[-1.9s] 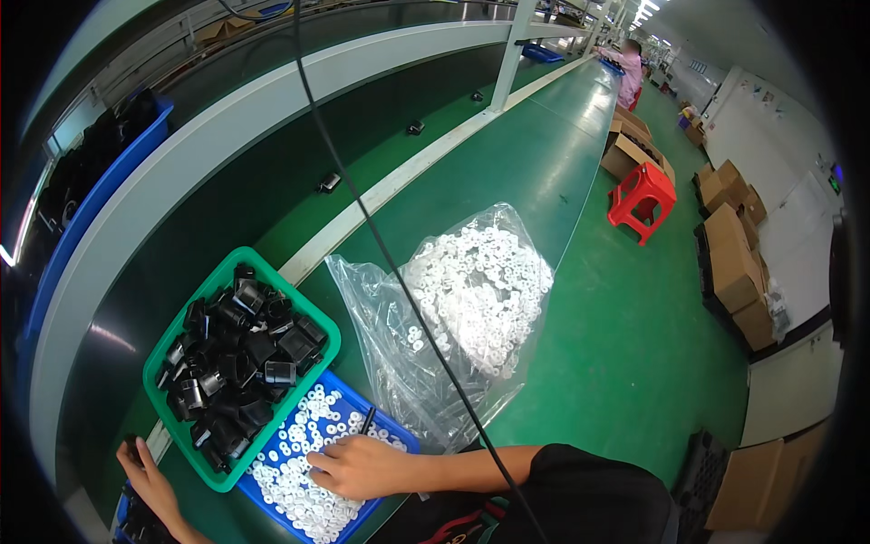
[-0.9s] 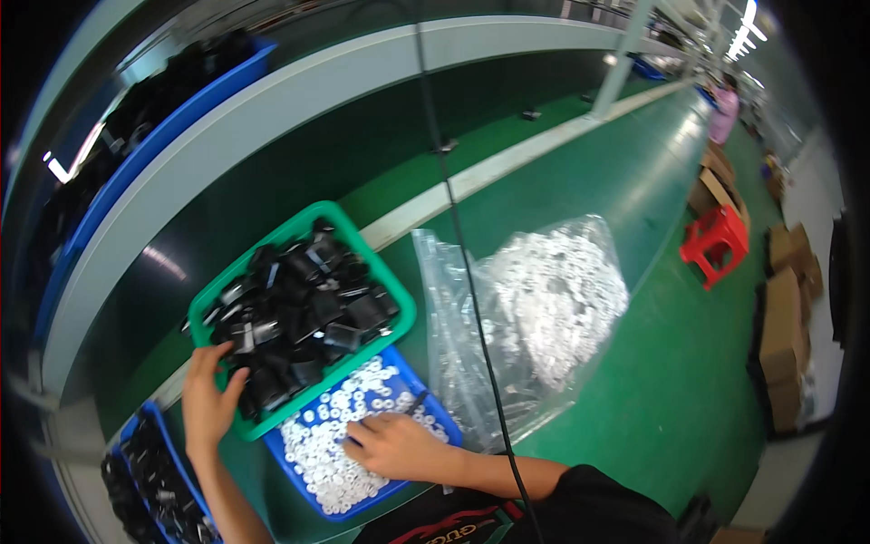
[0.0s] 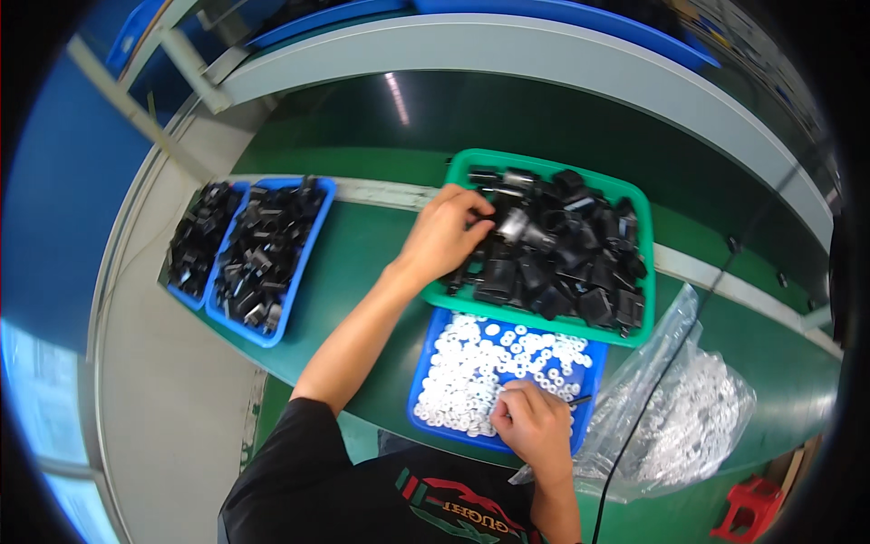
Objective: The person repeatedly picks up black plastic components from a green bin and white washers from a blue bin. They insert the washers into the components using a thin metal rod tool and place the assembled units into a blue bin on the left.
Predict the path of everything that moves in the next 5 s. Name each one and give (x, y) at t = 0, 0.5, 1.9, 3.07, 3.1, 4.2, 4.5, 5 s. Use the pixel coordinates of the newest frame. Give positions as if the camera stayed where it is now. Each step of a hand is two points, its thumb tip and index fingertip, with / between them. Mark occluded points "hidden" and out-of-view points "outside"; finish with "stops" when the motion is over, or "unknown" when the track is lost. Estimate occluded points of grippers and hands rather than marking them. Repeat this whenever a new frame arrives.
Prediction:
thin dark rod tool: (578, 403) (570, 407) (576, 400) (538, 434) (537, 434) (529, 396) (514, 390) (503, 382)
black plastic component: (477, 219) (452, 212) (511, 393) (517, 405) (515, 405) (487, 398) stops
white washer: hidden hidden hidden (514, 402) (512, 403) (490, 399) hidden hidden
left hand: (487, 226)/(485, 210) (466, 234)/(466, 200) (501, 421)/(501, 374) (481, 379)/(497, 351) (483, 382)/(503, 350) (494, 416)/(501, 392) (497, 418)/(504, 395) (500, 421)/(504, 394)
right hand: (508, 403)/(510, 404) (516, 402)/(505, 391) (485, 421)/(516, 377) (505, 426)/(528, 375) (504, 426)/(526, 375) (677, 444)/(589, 469) (647, 427)/(567, 456) (613, 412)/(551, 443)

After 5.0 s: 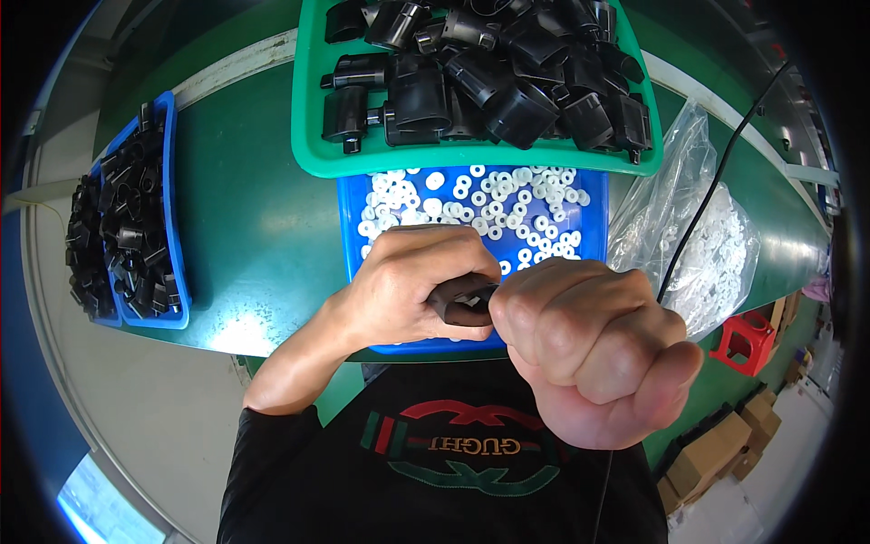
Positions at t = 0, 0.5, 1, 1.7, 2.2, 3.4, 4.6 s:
thin dark rod tool: (489, 295) (494, 314) (471, 309) (575, 280) (617, 266) (587, 247) (593, 251)
black plastic component: (462, 301) (454, 308) (456, 311) (459, 295) (375, 276) outside hidden
left hand: (490, 317)/(485, 280) (491, 304)/(476, 283) (490, 336)/(482, 285) (474, 309)/(467, 268) (423, 270)/(404, 250) (296, 3)/outside outside
right hand: (724, 358)/(598, 383) (754, 430)/(607, 431) (733, 404)/(584, 411) (608, 382)/(555, 371) (509, 307)/(527, 289) (499, 242)/(493, 204) (503, 250)/(501, 236)

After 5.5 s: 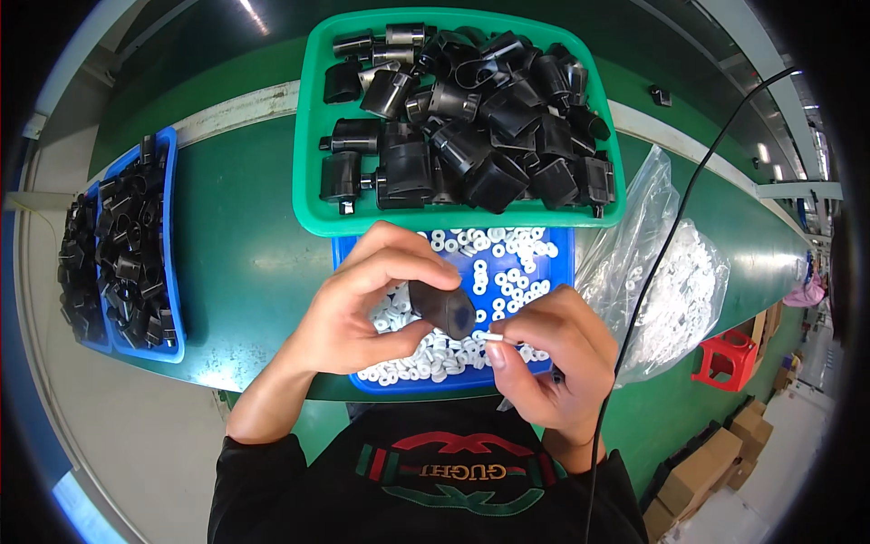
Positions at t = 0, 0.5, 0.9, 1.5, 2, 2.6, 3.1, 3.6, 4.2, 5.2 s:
thin dark rod tool: (559, 375) (550, 395) (541, 367) (529, 355) (520, 349) (555, 379) (456, 329) (442, 332) hidden hidden
black plastic component: (442, 307) (452, 325) (450, 342) (434, 343) (438, 325) (429, 325) (434, 331) (433, 340) (418, 331) (422, 325)
white washer: (491, 336) (495, 349) (498, 322) (492, 318) (488, 314) (429, 319) hidden hidden hidden hidden
left hand: (408, 322)/(444, 285) (437, 340)/(440, 292) (433, 354)/(421, 308) (435, 349)/(439, 310) (447, 324)/(438, 299) (459, 338)/(454, 322) (457, 350)/(448, 318) (460, 357)/(448, 325) (456, 342)/(440, 319) (458, 341)/(435, 312)
right hand: (487, 341)/(502, 333) (477, 357)/(496, 337) (488, 331)/(503, 320) (490, 327)/(503, 316) (486, 326)/(499, 312) (640, 453)/(654, 454) (506, 394)/(531, 414) (495, 382)/(515, 413) (461, 386)/(477, 408) (458, 390)/(480, 401)

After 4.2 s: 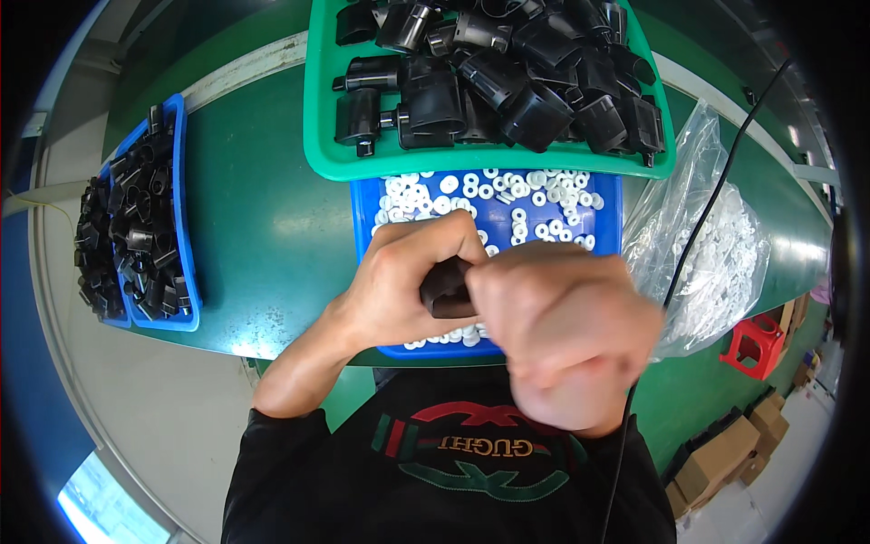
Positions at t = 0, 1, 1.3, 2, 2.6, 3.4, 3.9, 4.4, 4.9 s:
thin dark rod tool: hidden hidden (559, 394) (463, 290) (458, 314) (460, 320) (539, 407) (604, 326) (626, 293)
black plastic component: (447, 288) (454, 281) (444, 281) (454, 284) (453, 308) (481, 303) (446, 281) (370, 332) (379, 379)
left hand: (490, 302)/(472, 275) (492, 301)/(466, 267) (479, 291)/(456, 264) (478, 305)/(467, 270) (484, 335)/(465, 294) (493, 331)/(482, 288) (471, 296)/(440, 280) (418, 336)/(381, 320) (430, 367)/(390, 317)
right hand: (495, 355)/(513, 383) (493, 364)/(517, 375) (493, 388)/(495, 369) (488, 381)/(568, 398) (485, 420)/(537, 453) (480, 403)/(530, 438) outside/(565, 539) (562, 297)/(555, 282) (543, 263)/(546, 247)

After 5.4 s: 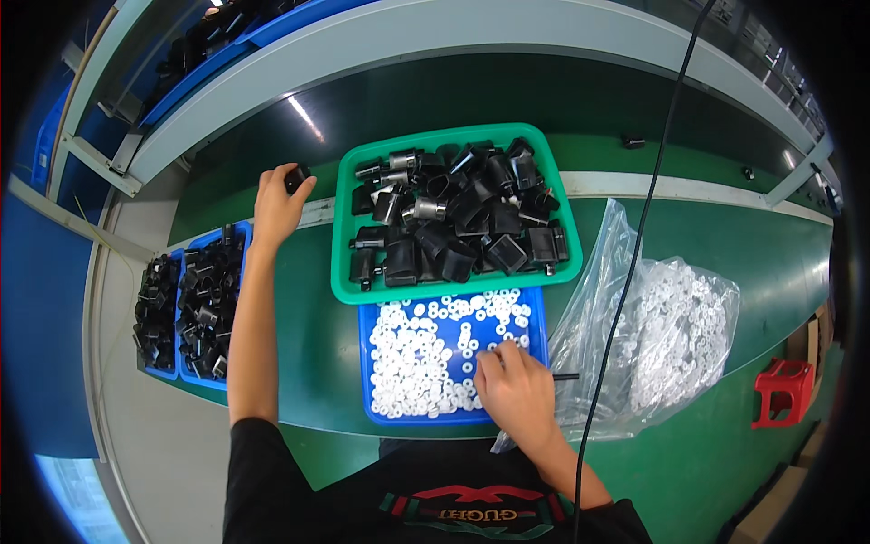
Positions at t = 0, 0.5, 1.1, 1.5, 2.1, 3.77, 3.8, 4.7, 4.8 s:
thin dark rod tool: (563, 377) (563, 380) (562, 378) (553, 370) (484, 323) (458, 302) (458, 302) (467, 339) (463, 362)
black plastic component: (295, 178) (339, 156) stops
black plastic component: (386, 207) (386, 207) (373, 218) (353, 302) (392, 321) (405, 339) (406, 342) (403, 362) (406, 360)
white washer: hidden hidden hidden hidden (451, 314) hidden hidden (416, 364) (415, 362)
left hand: (309, 179)/(292, 167) (331, 161)/(323, 135) (382, 227)/(375, 184) (365, 329)/(366, 287) (403, 353)/(401, 295) (368, 357)/(368, 326) (371, 360)/(374, 326) (431, 373)/(427, 363) (433, 372)/(427, 362)
right hand: (486, 370)/(488, 359) (484, 378)/(481, 356) (486, 374)/(483, 346) (484, 376)/(471, 355) (460, 317)/(440, 308) (428, 373)/(408, 332) (429, 375)/(408, 333) (488, 384)/(519, 395) (492, 402)/(535, 406)

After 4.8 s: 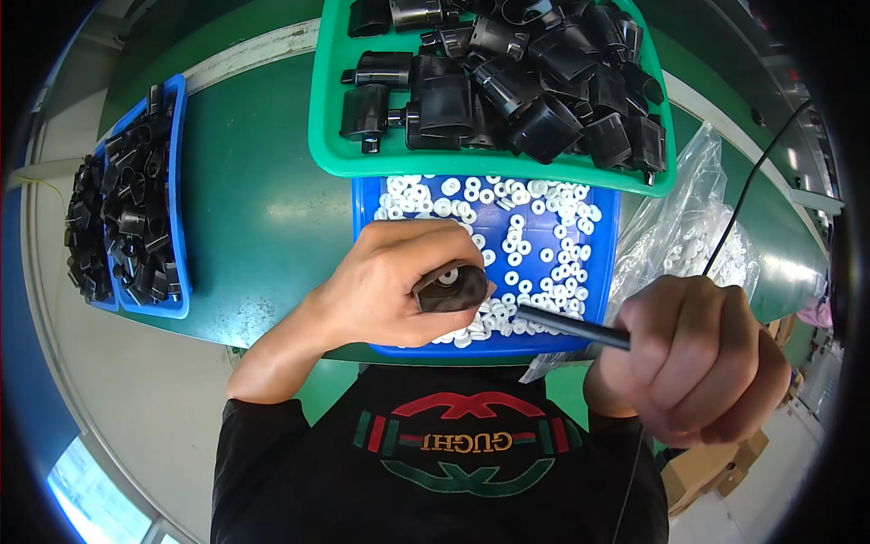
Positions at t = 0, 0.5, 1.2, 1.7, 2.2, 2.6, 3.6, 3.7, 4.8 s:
thin dark rod tool: (587, 330) (471, 297) (541, 284) (588, 274) (622, 236) (597, 223) (587, 219) (585, 218) (586, 211)
black plastic component: (450, 287) (445, 300) (420, 297) (392, 278) (347, 221) outside outside outside hidden
left hand: (472, 291)/(469, 279) (483, 303)/(476, 271) (476, 297)/(461, 256) (430, 259)/(415, 252) (380, 257)/(345, 199) outside (556, 68)/(595, 14) (572, 143)/(629, 84) (471, 110)/(461, 17)
right hand: (668, 440)/(695, 433) (491, 420)/(555, 415) (447, 391)/(502, 395) (629, 298)/(624, 322) (517, 222)/(518, 201) (500, 215)/(497, 187) (494, 224)/(496, 209) (491, 223)/(493, 208) (487, 224)/(490, 207)

